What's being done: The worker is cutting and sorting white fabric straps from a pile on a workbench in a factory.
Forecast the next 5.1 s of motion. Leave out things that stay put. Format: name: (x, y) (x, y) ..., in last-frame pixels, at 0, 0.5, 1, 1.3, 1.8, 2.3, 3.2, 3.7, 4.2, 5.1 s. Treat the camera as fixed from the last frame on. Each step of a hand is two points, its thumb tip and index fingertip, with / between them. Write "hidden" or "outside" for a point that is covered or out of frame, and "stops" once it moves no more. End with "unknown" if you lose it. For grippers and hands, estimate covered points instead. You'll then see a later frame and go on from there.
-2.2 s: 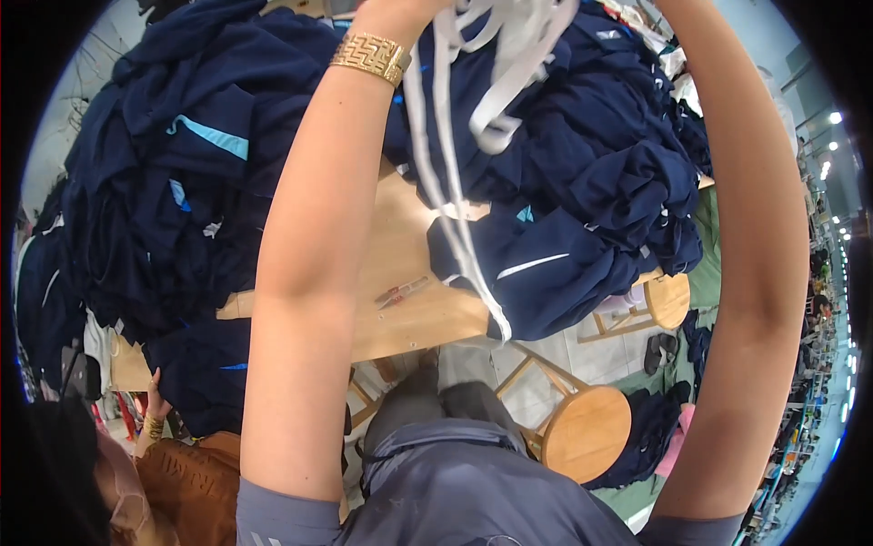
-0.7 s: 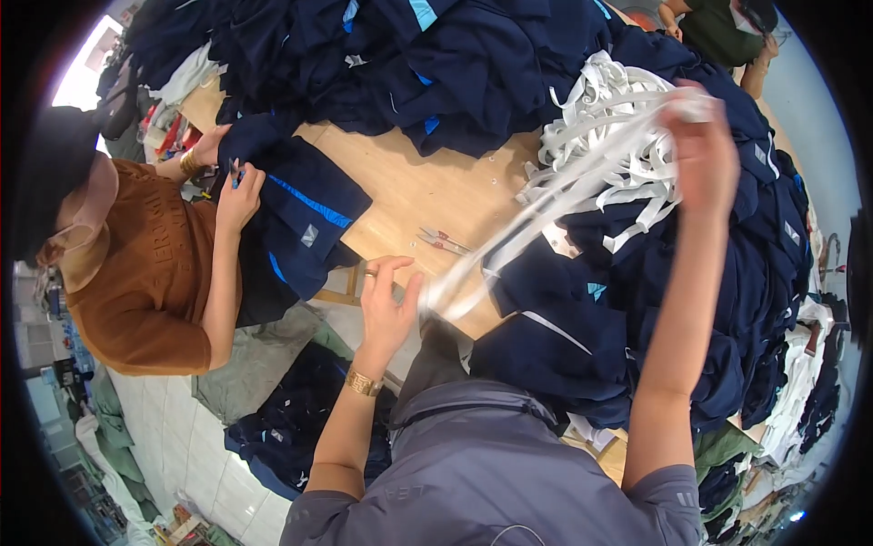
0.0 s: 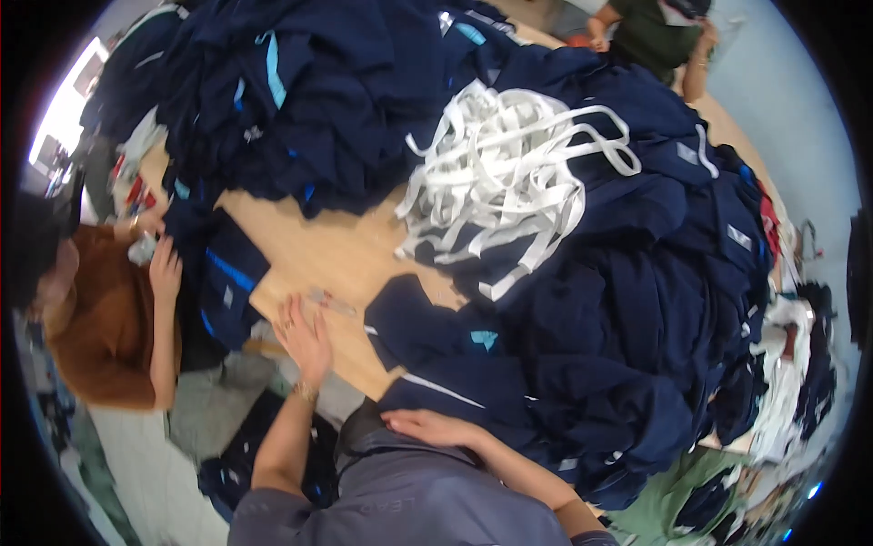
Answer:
round wooden stool: (305, 523) (305, 523) (305, 523) outside outside outside (331, 462) hidden hidden hidden
left hand: (319, 315)/(297, 297) (321, 305)/(305, 290) (331, 489)/(312, 498) (380, 537)/outside (384, 536)/outside (386, 522)/(372, 528) (365, 483)/(366, 478) (359, 442)/(361, 437) (189, 277)/(202, 272) (306, 343)/(304, 342)
right hand: (392, 426)/(383, 420) (420, 393)/(401, 406) (414, 427)/(382, 401) (410, 411)/(371, 393) (400, 401)/(361, 385) (394, 396)/(359, 378) (407, 420)/(385, 397) (466, 347)/(466, 329) (462, 358)/(466, 335) (450, 336)/(459, 325)

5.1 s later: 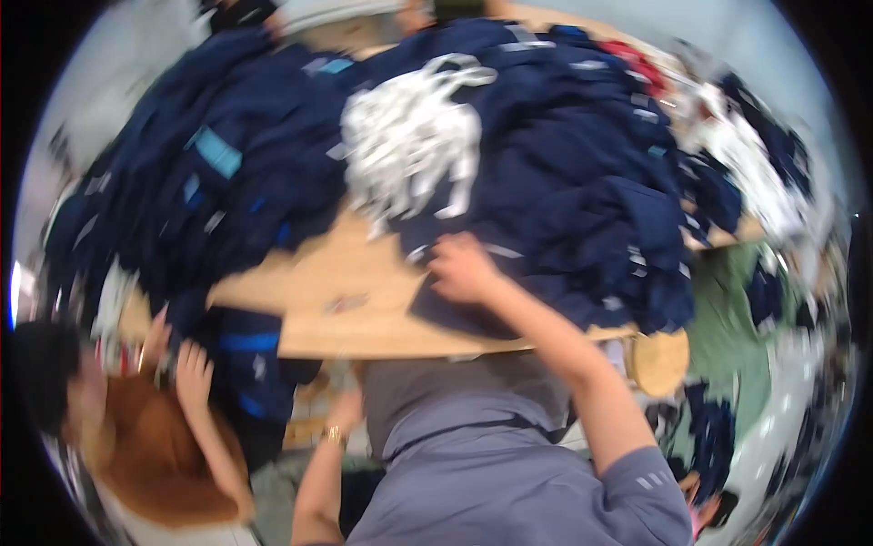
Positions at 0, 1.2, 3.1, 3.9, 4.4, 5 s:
red-handled thread snips: (346, 302) hidden hidden (523, 98) (488, 195) (478, 259)
white fabric strap: hidden (440, 193) (520, 226) (458, 185) (418, 270) (424, 284)
left hand: (339, 397)/(337, 398) (397, 281)/(392, 268) outside (409, 243)/(417, 249) (353, 337)/(355, 344) (383, 346)/(382, 351)
right hand: (436, 285)/(435, 272) (428, 234)/(432, 231) (738, 103)/(729, 97) (507, 105)/(501, 110) (472, 201)/(476, 207) (483, 259)/(460, 276)

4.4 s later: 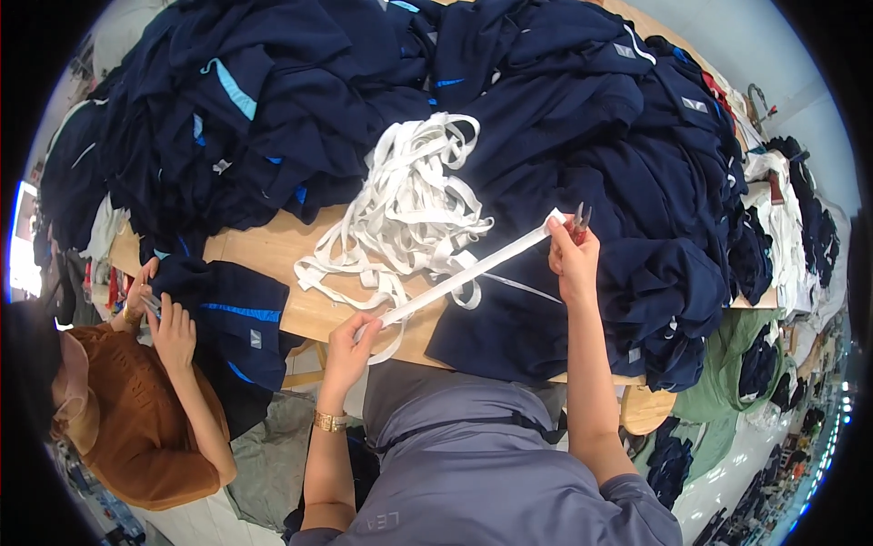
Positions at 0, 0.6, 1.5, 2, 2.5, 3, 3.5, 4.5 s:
red-handled thread snips: (578, 225) (546, 297) (448, 365) (438, 355) (434, 350) (433, 349) (432, 346) (604, 228)
white fabric strap: (471, 272) (470, 282) (464, 286) (471, 284) (473, 282) (473, 282) (474, 281) (506, 263)
left hand: (378, 322)/(377, 327) (408, 338)/(405, 341) (413, 335)/(409, 334) (414, 335)/(412, 333) (416, 333)/(417, 333) (418, 335)/(419, 335) (422, 336)/(422, 339) (423, 323)/(425, 329)
right hand: (554, 219)/(554, 224) (548, 290)/(514, 295) (435, 339)/(422, 353) (431, 330)/(421, 351) (430, 330)/(418, 350) (430, 331)/(421, 353) (431, 332)/(425, 356) (581, 229)/(583, 241)

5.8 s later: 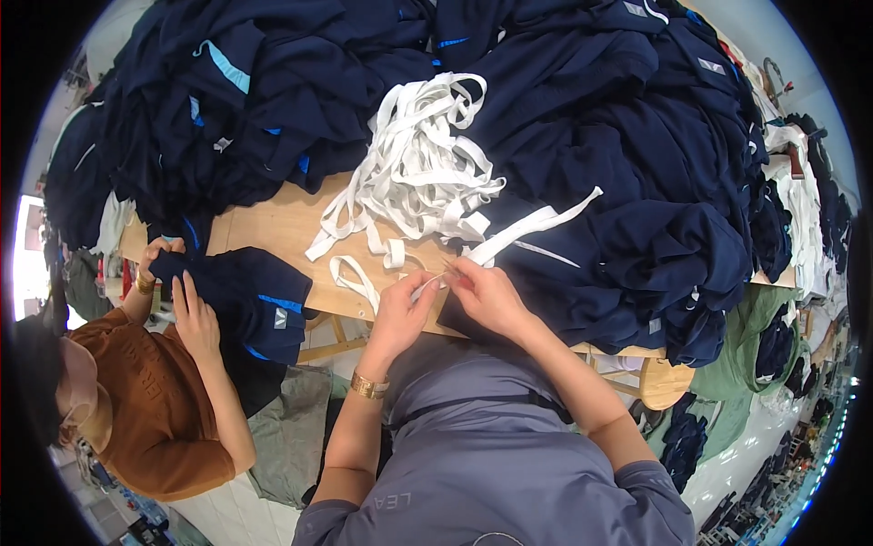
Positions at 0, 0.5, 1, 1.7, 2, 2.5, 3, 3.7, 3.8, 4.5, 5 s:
red-handled thread snips: (457, 272) (461, 295) (451, 293) (449, 296) (450, 297) (464, 271) (559, 184) (680, 144) (649, 149) (547, 248) (487, 299)
white fabric strap: (539, 227) (521, 231) (521, 228) (525, 228) (524, 227) (536, 225) (536, 225) (536, 225) (536, 225) (536, 225) hidden
white fabric strap: hidden hidden hidden hidden hidden (433, 291) (468, 237) (525, 200) (520, 211) (555, 201) (547, 222)
left hand: (436, 283)/(434, 285) (436, 279)/(433, 285) (440, 284)/(437, 290) (440, 287)/(443, 300) (439, 289)/(442, 302) (443, 294)/(444, 296) (426, 266)/(429, 269) (379, 248)/(383, 259) (394, 263)/(392, 271) (484, 228)/(473, 225) (465, 250)/(461, 257)
right hand: (451, 282)/(451, 271) (468, 292)/(457, 320) (455, 282)/(451, 312) (456, 283)/(451, 314) (455, 283)/(453, 314) (451, 286)/(453, 296) (536, 193)/(535, 205) (671, 143)/(673, 148) (644, 153)/(651, 157) (559, 236)/(526, 248) (487, 274)/(462, 287)

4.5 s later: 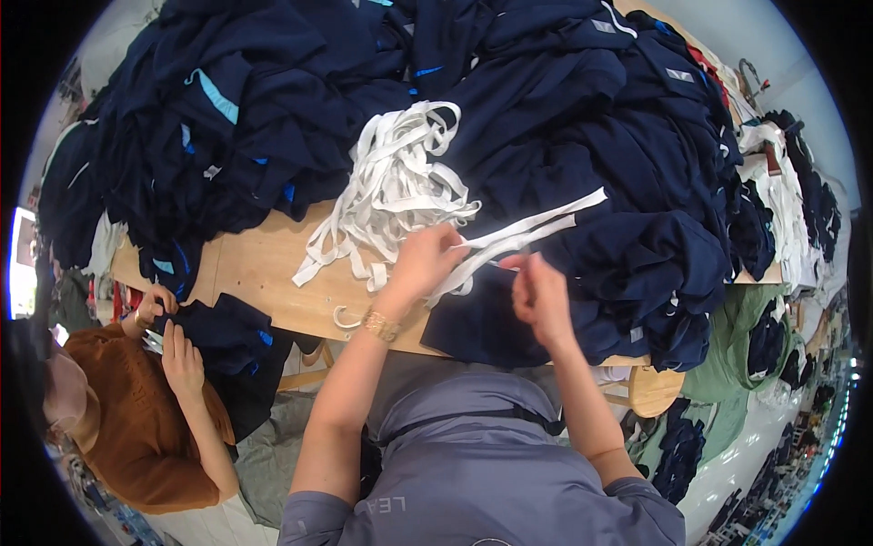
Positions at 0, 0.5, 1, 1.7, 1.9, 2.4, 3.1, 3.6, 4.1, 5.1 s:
red-handled thread snips: (525, 266) (469, 318) (459, 318) (452, 308) (451, 308) (450, 310) (459, 297) (472, 288) (639, 197) (459, 316)
white fabric strap: (532, 221) (524, 241) (517, 244) (511, 247) (510, 248) (508, 247) (514, 245) (514, 245) hidden hidden
white fabric strap: hidden hidden hidden hidden hidden hidden (424, 303) (430, 306) (523, 240) (508, 241)
left hand: (464, 250)/(454, 248) (446, 272)/(443, 279) (445, 292)/(443, 298) (444, 297)/(442, 305) (443, 298)/(441, 304) (443, 300)/(440, 307) (447, 304)/(446, 303) (449, 318)/(450, 290) (448, 296)/(443, 282) (432, 328)/(423, 326)
right hand: (536, 254)/(504, 267) (469, 294)/(445, 307) (459, 295)/(444, 316) (455, 297)/(449, 321) (454, 299)/(447, 323) (455, 299)/(447, 323) (459, 297)/(456, 314) (458, 294)/(460, 298) (624, 192)/(622, 199) (444, 320)/(429, 302)

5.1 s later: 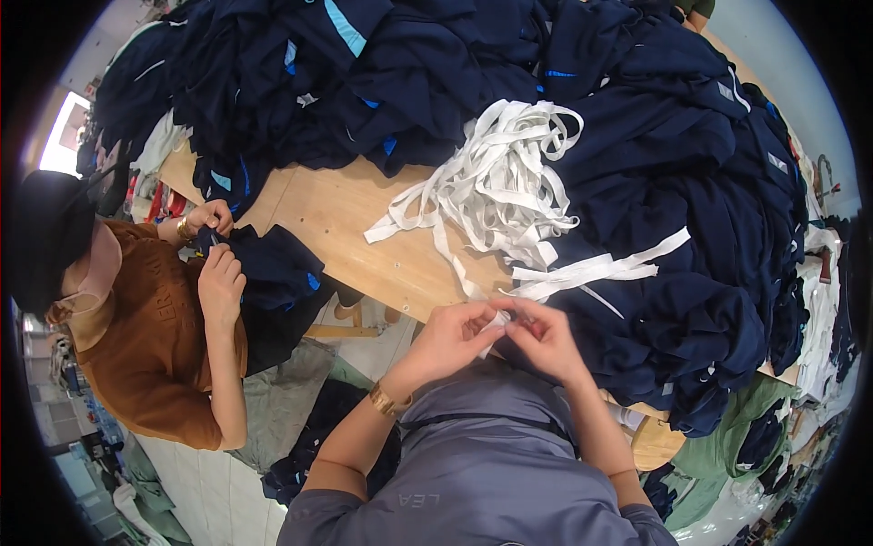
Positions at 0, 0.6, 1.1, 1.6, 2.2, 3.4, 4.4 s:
red-handled thread snips: (529, 324) (766, 233) hidden (697, 239) (555, 300) (577, 284) (643, 278)
white fabric strap: (494, 325) (610, 242) (655, 163) (592, 254) (511, 280) (553, 265) (572, 276)
left hand: (498, 327)/(488, 322) (504, 256)/(498, 254) (462, 16)/(470, 7) (492, 201)/(503, 139) (525, 285)/(524, 275) (530, 274)/(532, 269) (513, 280)/(502, 288)
right hand: (514, 323)/(504, 301) (750, 251)/(724, 242) unknown

